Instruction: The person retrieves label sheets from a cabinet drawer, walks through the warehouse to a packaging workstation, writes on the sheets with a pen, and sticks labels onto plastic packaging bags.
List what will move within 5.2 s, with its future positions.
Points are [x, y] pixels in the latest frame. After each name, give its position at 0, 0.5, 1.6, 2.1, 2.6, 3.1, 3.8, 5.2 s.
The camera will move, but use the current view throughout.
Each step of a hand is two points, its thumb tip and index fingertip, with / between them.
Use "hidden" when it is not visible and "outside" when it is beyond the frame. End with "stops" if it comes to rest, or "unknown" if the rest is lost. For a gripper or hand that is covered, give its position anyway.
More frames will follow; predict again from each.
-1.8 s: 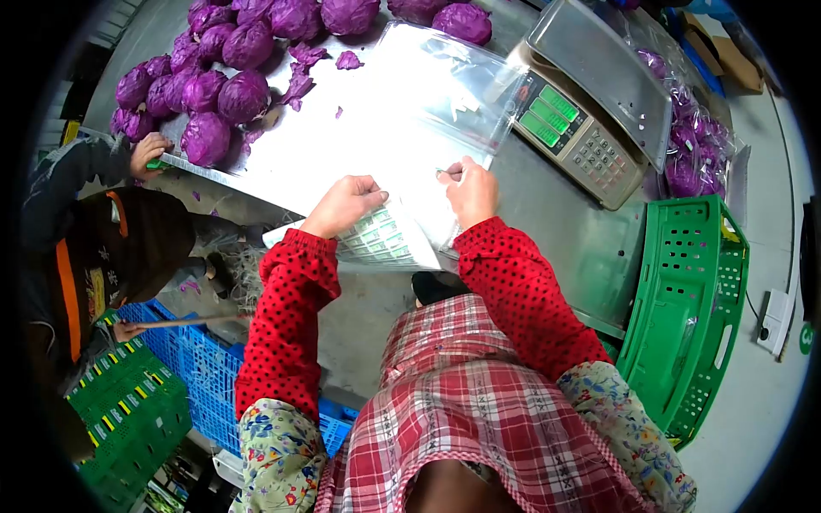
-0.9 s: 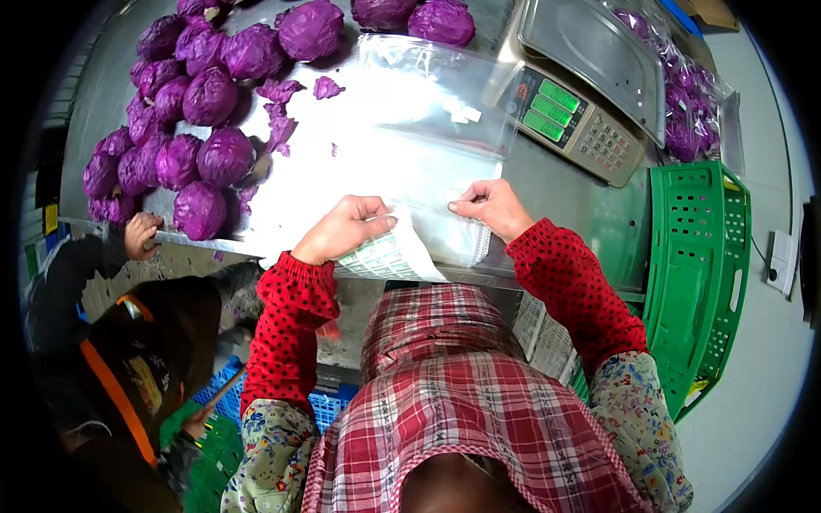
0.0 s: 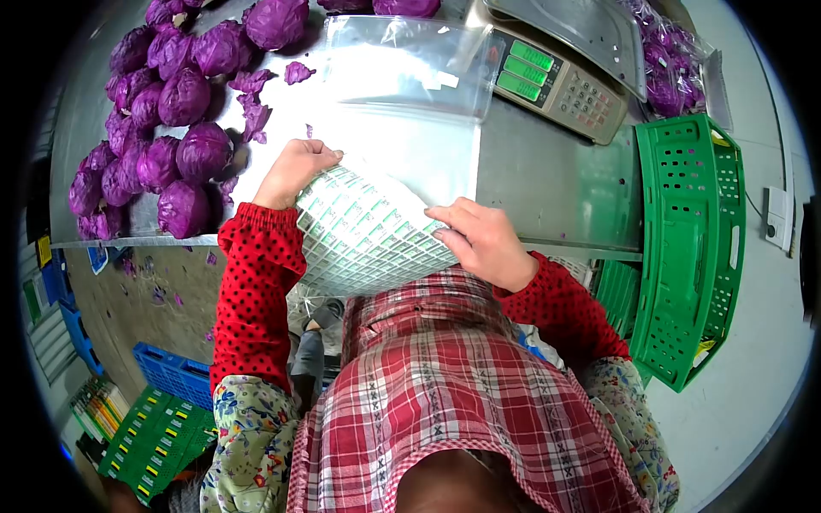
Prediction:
green and white label sheet: [369, 231] [368, 240] [321, 221] [328, 230] [336, 247] [349, 231] [347, 228] [345, 221]
clear plastic bag: [408, 164] [408, 164] [396, 71] [404, 67] [404, 67] [404, 67] hidden hidden
clear plastic bag: hidden hidden hidden hidden hidden hidden [398, 165] [402, 119]
left hand: [341, 155]/[335, 167] [344, 177]/[338, 186] [298, 161]/[300, 168] [306, 141]/[303, 149] [300, 155]/[295, 163] [350, 199]/[346, 206] [316, 143]/[315, 148] [335, 174]/[330, 183]
right hand: [444, 234]/[434, 213] [442, 251]/[441, 244] [452, 72]/[445, 72] [394, 229]/[392, 215] [414, 228]/[415, 220] [405, 205]/[414, 188] [416, 229]/[418, 205] [451, 110]/[447, 112]

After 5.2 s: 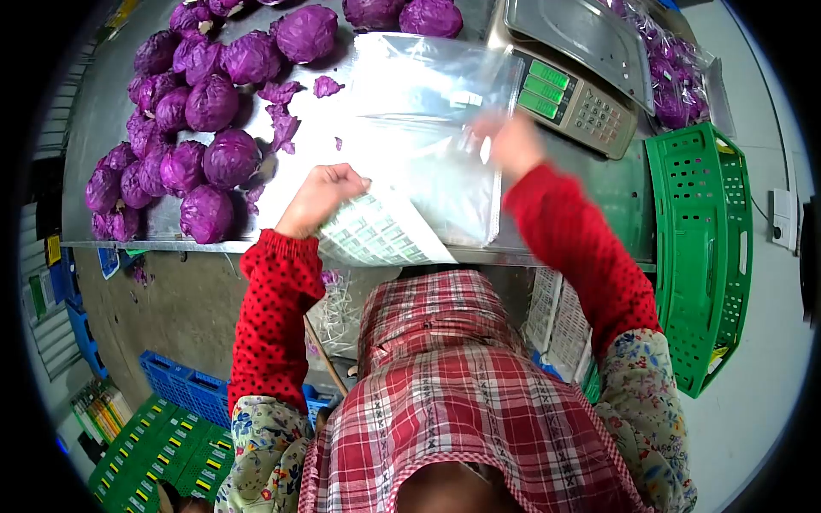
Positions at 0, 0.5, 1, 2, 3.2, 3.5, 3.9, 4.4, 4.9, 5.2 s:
clear plastic bag: [430, 135] [435, 84] [435, 84] [435, 84] hidden hidden hidden hidden hidden hidden
clear plastic bag: hidden hidden hidden hidden [431, 179] [431, 179] [431, 179] [430, 181] [437, 80] [437, 80]
small green and white label: hidden hidden hidden hidden hidden hidden [452, 241] [454, 177] [468, 98] [468, 98]
left hand: [368, 185]/[363, 193] [337, 158]/[335, 162] [337, 164]/[335, 167] [387, 221]/[382, 224] [327, 151]/[323, 155] [327, 152]/[321, 157] [321, 152]/[319, 156] [375, 196]/[370, 200] [358, 200]/[348, 204] [351, 202]/[341, 207]
right hand: [478, 127]/[474, 128] [458, 252]/[463, 233] [467, 254]/[470, 247] [435, 199]/[447, 197] [459, 247]/[464, 237] [453, 250]/[457, 237] [466, 243]/[468, 239] [460, 193]/[482, 175] [563, 42]/[552, 51] [496, 157]/[504, 149]

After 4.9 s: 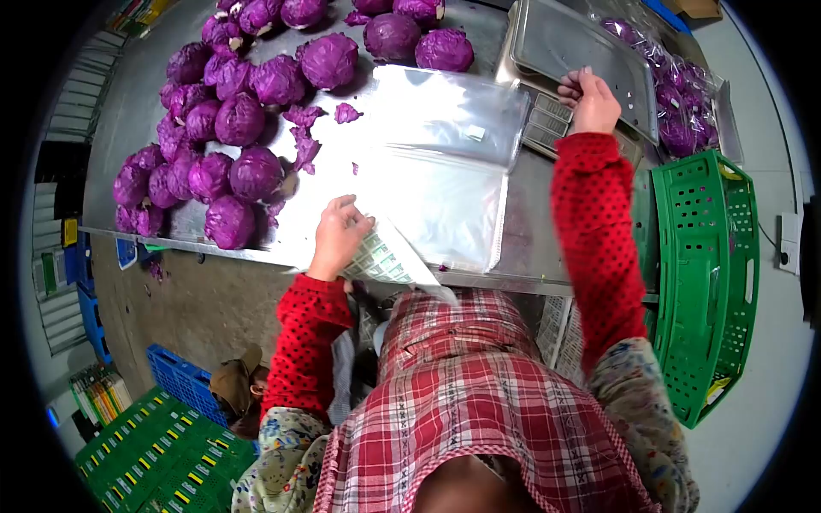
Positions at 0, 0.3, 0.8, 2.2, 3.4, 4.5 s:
green and white label sheet: [387, 259] [382, 256] [428, 267] [490, 268] [455, 277] [406, 263]
left hand: [370, 222]/[361, 225] [363, 223]/[354, 227] [389, 198]/[390, 216] [361, 235]/[368, 212] [328, 220]/[327, 213] [315, 180]/[322, 178]
right hand: [561, 78]/[550, 87] [499, 187]/[508, 180] [440, 212]/[429, 185] [583, 223]/[577, 216] [545, 248]/[537, 233] [508, 208]/[502, 202]

